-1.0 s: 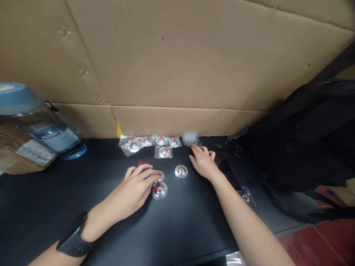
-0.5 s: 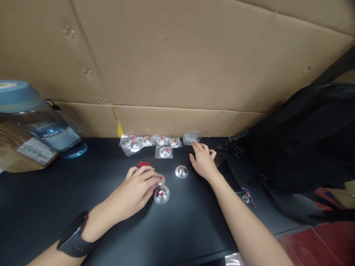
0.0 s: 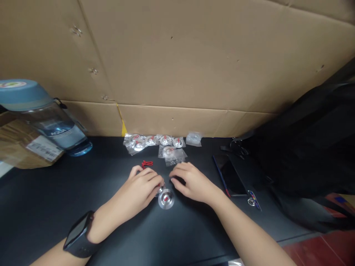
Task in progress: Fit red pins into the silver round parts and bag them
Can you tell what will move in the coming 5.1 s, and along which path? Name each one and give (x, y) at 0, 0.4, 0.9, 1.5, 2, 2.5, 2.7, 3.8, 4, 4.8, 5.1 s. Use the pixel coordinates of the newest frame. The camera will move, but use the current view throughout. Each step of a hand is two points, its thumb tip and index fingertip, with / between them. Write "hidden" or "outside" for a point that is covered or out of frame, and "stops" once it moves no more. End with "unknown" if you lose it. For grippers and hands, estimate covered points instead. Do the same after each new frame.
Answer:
silver disc with red pin: (161, 188) (158, 186) (161, 179) (164, 180) (172, 177) (185, 170) (186, 169) (184, 181) stops
silver disc with red pin: (166, 199) (165, 202) (168, 183) (169, 179) (177, 177) (187, 169) (188, 169) (185, 178) stops
small clear plastic bag: (176, 157) (176, 157) (176, 157) (176, 157) (176, 157) (177, 161) (172, 165) (170, 170) stops
left hand: (160, 185)/(162, 188) (157, 182)/(156, 187) (156, 175)/(158, 177) (161, 178)/(161, 174) (162, 183)/(166, 172) (165, 188)/(172, 171) (165, 189)/(171, 173) (163, 196)/(174, 191) (162, 199)/(175, 193) (163, 195)/(171, 187) (162, 195)/(168, 188)
right hand: (172, 183)/(169, 180) (169, 202)/(164, 203) (171, 184)/(168, 185) (170, 178)/(163, 174) (173, 185)/(168, 172) (183, 174)/(182, 164) (184, 174)/(184, 164) (184, 186)/(183, 181) (184, 184)/(185, 179) (186, 185)/(187, 181) (188, 185)/(188, 181)

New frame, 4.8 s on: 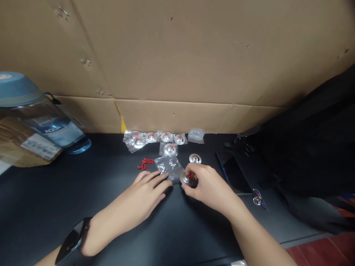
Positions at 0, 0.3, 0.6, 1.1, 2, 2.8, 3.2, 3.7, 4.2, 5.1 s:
silver disc with red pin: (186, 179) (188, 178) (187, 180) (188, 180) (172, 168) (168, 167) (169, 175) hidden hidden hidden
silver disc with red pin: (187, 178) (189, 178) (188, 179) (188, 179) (172, 168) (168, 167) (169, 176) (169, 176) (144, 150) (150, 150)
small clear plastic bag: (169, 168) (170, 169) (170, 170) (170, 171) (170, 172) (170, 176) (169, 177) (169, 177) (143, 150) (148, 151)
red pin: hidden hidden hidden hidden hidden hidden hidden hidden (148, 162) (152, 169)
left hand: (164, 194)/(172, 186) (163, 194)/(169, 187) (163, 194)/(175, 184) (163, 194)/(174, 182) (161, 200)/(174, 190) (164, 192)/(171, 178) (161, 178)/(167, 170) (162, 180)/(167, 173) (136, 149)/(136, 149) (148, 169)/(149, 169)
right hand: (188, 184)/(189, 180) (190, 184)/(190, 179) (186, 187)/(187, 182) (187, 186)/(189, 181) (177, 171)/(179, 169) (187, 179)/(170, 178) (176, 178)/(171, 167) (175, 179)/(168, 170) (185, 165)/(179, 155) (194, 167)/(189, 162)

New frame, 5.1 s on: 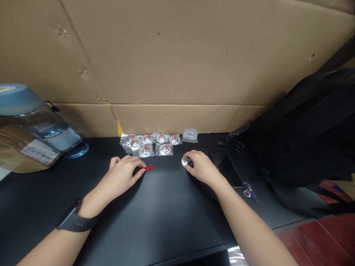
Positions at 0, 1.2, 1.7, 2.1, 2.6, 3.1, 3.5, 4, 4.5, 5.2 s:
silver round disc: (186, 161) (162, 172) (159, 176) (159, 175) (158, 175) (160, 176) (163, 168) (160, 180) (170, 186) (170, 186)
silver round disc: hidden (175, 169) (175, 169) (175, 169) (175, 169) (175, 169) (175, 169) (177, 168) (178, 168) (164, 170)
red pin: (148, 168) (157, 175) (151, 176) (151, 175) (152, 176) (154, 176) (166, 168) (164, 179) (172, 185) (172, 185)
red pin: hidden hidden hidden hidden hidden hidden hidden hidden (154, 179) (159, 173)
left hand: (144, 168)/(145, 169) (159, 176)/(160, 176) (157, 175)/(160, 177) (157, 175)/(160, 178) (154, 175)/(158, 176) (153, 174)/(156, 175) (158, 178)/(162, 167) (162, 186)/(167, 170) (154, 177)/(152, 179) (157, 172)/(158, 172)
right hand: (188, 165)/(184, 160) (165, 183)/(163, 168) (162, 187)/(160, 171) (160, 188)/(160, 172) (159, 187)/(160, 173) (165, 175)/(163, 176) (172, 169)/(170, 169) (168, 179)/(167, 180) (181, 175)/(176, 166) (169, 175)/(166, 163)

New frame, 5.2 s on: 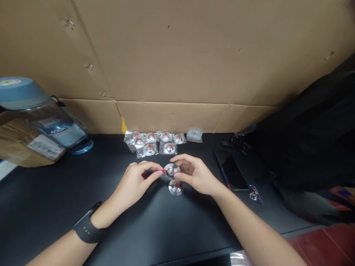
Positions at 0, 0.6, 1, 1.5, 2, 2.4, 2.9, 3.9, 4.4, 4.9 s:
silver round disc: (176, 187) (176, 187) (176, 187) (176, 187) (176, 187) (176, 187) (176, 187) (176, 187) (171, 183) (170, 182)
silver round disc: (171, 171) (167, 172) (164, 173) (163, 173) (164, 175) (167, 176) (163, 181) (161, 179) (163, 175) (163, 171)
red pin: (178, 185) (178, 185) (178, 185) (178, 185) (178, 185) (178, 185) (178, 185) (178, 185) (172, 179) (171, 180)
small clear plastic bag: (195, 135) (195, 135) (195, 135) (195, 135) (195, 135) (195, 135) (195, 135) (195, 148) (196, 150) (196, 150)
clear plastic bags: hidden hidden hidden hidden hidden hidden (195, 135) (195, 148) (196, 150) (196, 150)
left hand: (162, 171)/(163, 171) (164, 174)/(165, 175) (161, 173)/(163, 175) (158, 173)/(163, 173) (159, 172)/(162, 173) (166, 178)/(168, 174) (165, 177)/(165, 178) (159, 176)/(161, 178) (159, 172)/(160, 175) (159, 171)/(158, 172)
right hand: (175, 176)/(172, 162) (171, 177)/(170, 165) (168, 179)/(164, 165) (167, 181)/(164, 166) (169, 174)/(167, 175) (173, 171)/(171, 173) (183, 159)/(181, 154) (196, 154)/(192, 153) (179, 186)/(174, 183) (172, 181)/(170, 183)

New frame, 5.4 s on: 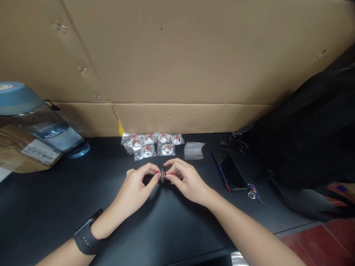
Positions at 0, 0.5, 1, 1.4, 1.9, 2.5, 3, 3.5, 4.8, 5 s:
silver round disc: (164, 175) (164, 175) (190, 157) (192, 159) (191, 162) (198, 151) (188, 156) (179, 176) (173, 180) (171, 181)
silver round disc: (163, 175) (163, 175) (190, 157) (191, 159) (190, 162) (197, 150) (188, 156) (180, 177) (175, 181) (173, 181)
red pin: (169, 175) (170, 173) (192, 157) (194, 160) (194, 162) (201, 152) (192, 156) (184, 175) (177, 180) (173, 180)
small clear plastic bag: (194, 151) (194, 151) (193, 148) (193, 149) (188, 151) (190, 154) (176, 165) (165, 168) (162, 169) (162, 169)
clear plastic bags: (194, 151) (194, 151) (193, 148) (193, 149) (188, 151) (190, 154) (176, 165) (166, 168) (163, 169) (163, 169)
left hand: (160, 174)/(160, 175) (160, 174)/(162, 173) (158, 176)/(160, 171) (158, 178)/(161, 174) (159, 178)/(162, 175) (158, 179)/(162, 176) (159, 181)/(164, 177) (162, 194)/(172, 183) (162, 193)/(170, 186) (162, 194)/(170, 191)
right hand: (168, 176)/(170, 179) (163, 187)/(159, 168) (188, 161)/(188, 156) (189, 163)/(190, 158) (190, 167)/(188, 160) (194, 154)/(194, 146) (183, 163)/(181, 150) (180, 185)/(177, 175) (174, 186)/(172, 182) (177, 185)/(169, 182)

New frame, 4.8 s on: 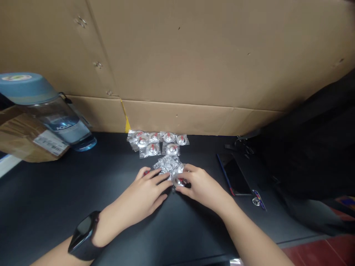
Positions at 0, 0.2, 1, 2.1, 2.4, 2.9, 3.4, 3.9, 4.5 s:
silver round disc: (180, 180) (178, 181) (165, 162) (168, 165) (166, 166) (168, 168) (169, 169) (179, 155) (190, 149)
silver round disc: (180, 181) (178, 181) (165, 162) (168, 165) (166, 166) hidden hidden hidden hidden
red pin: (182, 180) (179, 180) (166, 161) (169, 164) (167, 165) (171, 162) (175, 158) (179, 155) (191, 148)
small clear plastic bag: (168, 168) (168, 168) (163, 164) (169, 166) (167, 166) (168, 168) (170, 170) (178, 156) (190, 149)
clear plastic bags: (168, 168) (168, 168) hidden (169, 178) (168, 174) (171, 176) (172, 178) (175, 192) (175, 192)
left hand: (166, 193)/(174, 186) (166, 193)/(174, 191) (167, 193)/(166, 199) (158, 170)/(161, 171) (156, 169)/(158, 170) (156, 167)/(159, 163) (157, 175)/(165, 165) (158, 169)/(163, 159) (147, 167)/(152, 167)
right hand: (178, 187)/(176, 182) (182, 185)/(174, 182) (172, 166)/(171, 162) (175, 173)/(171, 169) (175, 172)/(174, 173) (176, 168)/(175, 159) (176, 170)/(170, 160) (186, 158)/(185, 149) (186, 175)/(183, 163)

